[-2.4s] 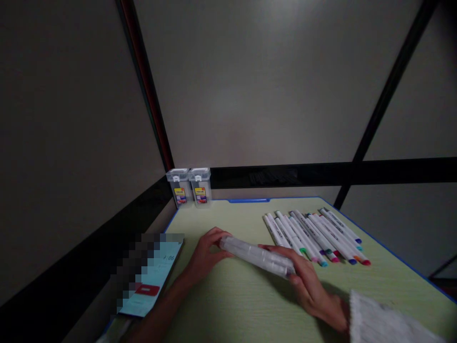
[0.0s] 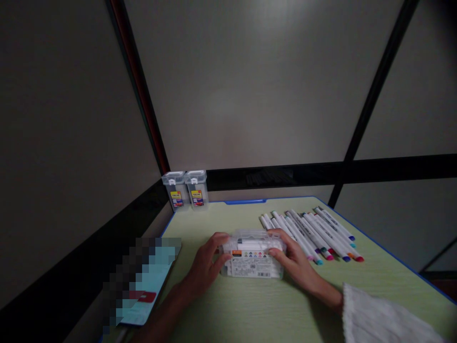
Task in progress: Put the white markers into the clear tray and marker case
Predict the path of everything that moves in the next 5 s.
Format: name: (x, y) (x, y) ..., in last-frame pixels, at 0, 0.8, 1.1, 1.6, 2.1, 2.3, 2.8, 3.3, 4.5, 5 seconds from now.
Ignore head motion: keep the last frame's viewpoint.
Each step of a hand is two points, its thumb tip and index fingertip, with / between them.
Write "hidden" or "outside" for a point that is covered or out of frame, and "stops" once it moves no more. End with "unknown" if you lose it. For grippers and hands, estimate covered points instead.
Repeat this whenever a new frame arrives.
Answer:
flat clear case filled with white markers: (253, 254) (252, 254) (252, 253) (251, 252) (250, 253) (250, 254) (251, 253) (251, 253) (251, 250) (247, 247)
left hand: (228, 253)/(230, 242) (226, 252)/(233, 245) (226, 252)/(230, 241) (226, 252)/(228, 239) (224, 252)/(227, 238) (225, 252)/(227, 239) (225, 252)/(228, 240) (226, 252)/(228, 240) (225, 250)/(227, 237) (225, 248)/(219, 226)
right hand: (268, 248)/(264, 239) (269, 248)/(264, 239) (268, 245)/(263, 236) (276, 243)/(273, 230) (275, 243)/(271, 239) (274, 245)/(268, 238) (275, 244)/(265, 236) (277, 245)/(272, 240) (273, 246)/(267, 230) (268, 257)/(266, 230)

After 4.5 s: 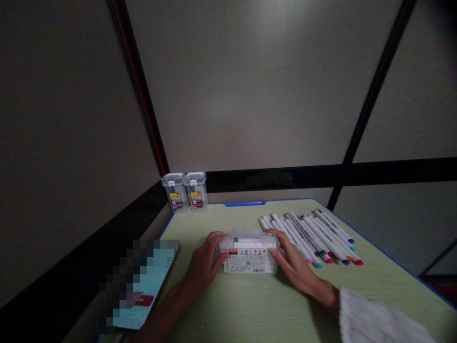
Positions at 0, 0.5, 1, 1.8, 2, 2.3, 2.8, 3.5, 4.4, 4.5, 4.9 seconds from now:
flat clear case filled with white markers: (249, 252) (246, 249) (245, 248) (249, 237) (246, 241) (244, 243) (234, 238) (218, 227) (211, 231) stops
left hand: (223, 253)/(225, 240) (224, 250)/(218, 229) (228, 259)/(215, 225) (224, 247)/(225, 232) (234, 257)/(236, 248) (236, 256)/(241, 249) (226, 243)/(230, 235) (223, 241)/(219, 231) (199, 250)/(214, 227) stops
right hand: (271, 249)/(266, 233) (267, 260)/(265, 232) (265, 256)/(265, 226) (273, 241)/(274, 222) (270, 246)/(271, 225) (267, 250)/(270, 226) (265, 248)/(262, 227) (262, 253)/(257, 233) (258, 261)/(250, 245) (257, 261)/(250, 245) (256, 263)/(249, 249)

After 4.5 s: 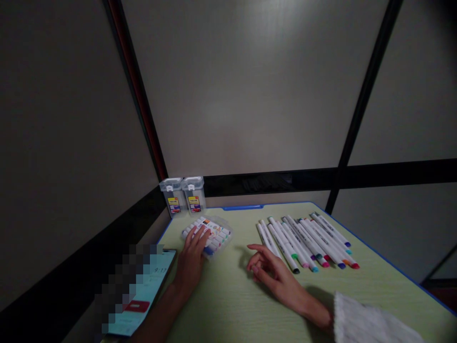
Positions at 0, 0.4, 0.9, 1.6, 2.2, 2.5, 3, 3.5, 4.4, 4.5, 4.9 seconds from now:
flat clear case filled with white markers: (208, 235) (208, 237) (208, 238) (207, 237) (209, 235) (208, 236) (197, 232) (185, 231) (180, 233) stops
left hand: (196, 254)/(211, 231) (197, 255)/(212, 234) (196, 256)/(210, 235) (202, 255)/(211, 234) (212, 264)/(221, 241) (218, 258)/(223, 239) (207, 248)/(212, 233) (196, 243)/(199, 229) (191, 246)/(198, 231) (194, 244)/(200, 231) (198, 244)/(200, 232)
right hand: (253, 266)/(246, 249) (252, 267)/(245, 253) (251, 270)/(245, 257) (250, 273)/(245, 269) (250, 273)/(245, 269) (250, 273)/(245, 269) (250, 274)/(245, 270) (249, 274)/(245, 272) (249, 278)/(246, 277) (249, 279)/(246, 279) (249, 280)/(248, 283)

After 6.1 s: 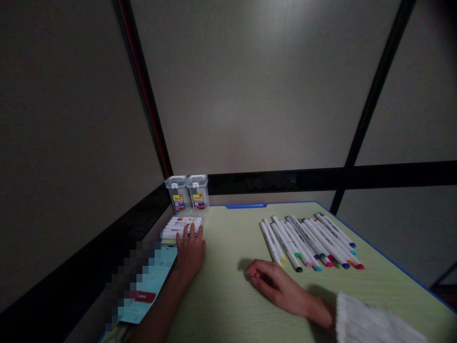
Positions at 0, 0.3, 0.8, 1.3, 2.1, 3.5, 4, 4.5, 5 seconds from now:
tall clear lidded marker case: (179, 194) (179, 194) (179, 194) (179, 194) (176, 193) (204, 217) (241, 236) (242, 240) (250, 245)
left hand: (201, 241)/(201, 227) (202, 241)/(202, 227) (189, 208)/(185, 195) (180, 194)/(175, 180) (181, 188)/(166, 183) (211, 238)/(188, 222) (240, 257)/(232, 245) (237, 269)/(238, 263) (244, 278)/(257, 279)
right hand: (250, 277)/(250, 284) (251, 277)/(251, 286) (251, 278)/(252, 287) (252, 281)/(251, 289) (252, 282)/(251, 289) (253, 282)/(252, 287) (250, 276)/(246, 266) (264, 243)/(255, 235) (265, 247)/(254, 242)

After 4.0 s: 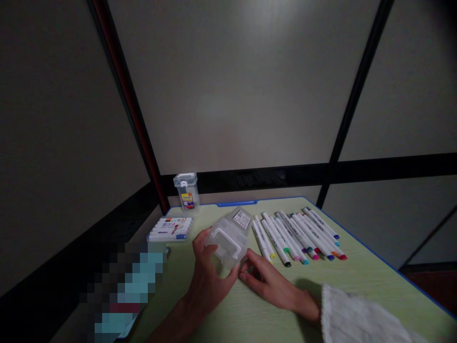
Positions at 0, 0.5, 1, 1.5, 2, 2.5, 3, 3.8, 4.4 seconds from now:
tall clear lidded marker case: (230, 235) (231, 239) (239, 244) (239, 244) (238, 235) (229, 232) (238, 238) (232, 235) (228, 240)
left hand: (229, 257)/(221, 246) (227, 270)/(227, 264) (234, 278)/(247, 279) (234, 280)/(236, 254) (242, 273)/(218, 239) (210, 241)/(208, 233) (209, 239)/(216, 235) (200, 232)/(201, 229) (209, 236)/(203, 230)
right hand: (240, 275)/(236, 265) (253, 242)/(245, 233) (255, 245)/(244, 241) (255, 249)/(244, 240) (252, 259)/(245, 227) (254, 242)/(253, 230) (268, 233)/(267, 218) (255, 247)/(260, 226) (254, 258)/(253, 239)

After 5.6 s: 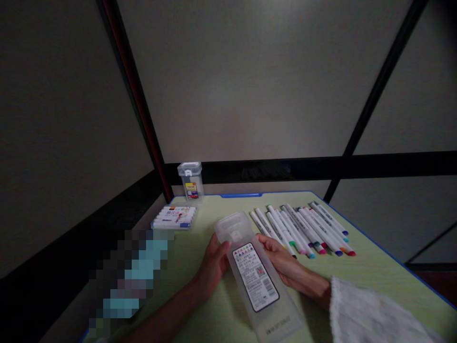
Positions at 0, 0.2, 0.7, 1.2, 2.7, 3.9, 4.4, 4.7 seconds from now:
tall clear lidded marker case: (255, 273) (260, 285) (261, 293) (260, 295) (259, 297) (257, 295) stops
left hand: (230, 241)/(231, 233) (236, 248)/(236, 235) (242, 258)/(241, 239) (241, 259)/(242, 239) (241, 260)/(249, 243) (238, 251)/(256, 257) (237, 250)/(258, 257) (237, 249)/(260, 262)
right hand: (251, 254)/(254, 250) (250, 255)/(249, 241) (247, 261)/(245, 237) (247, 259)/(245, 239) (250, 265)/(253, 246) (256, 259)/(264, 249) (256, 258)/(262, 247) (257, 256)/(254, 241)

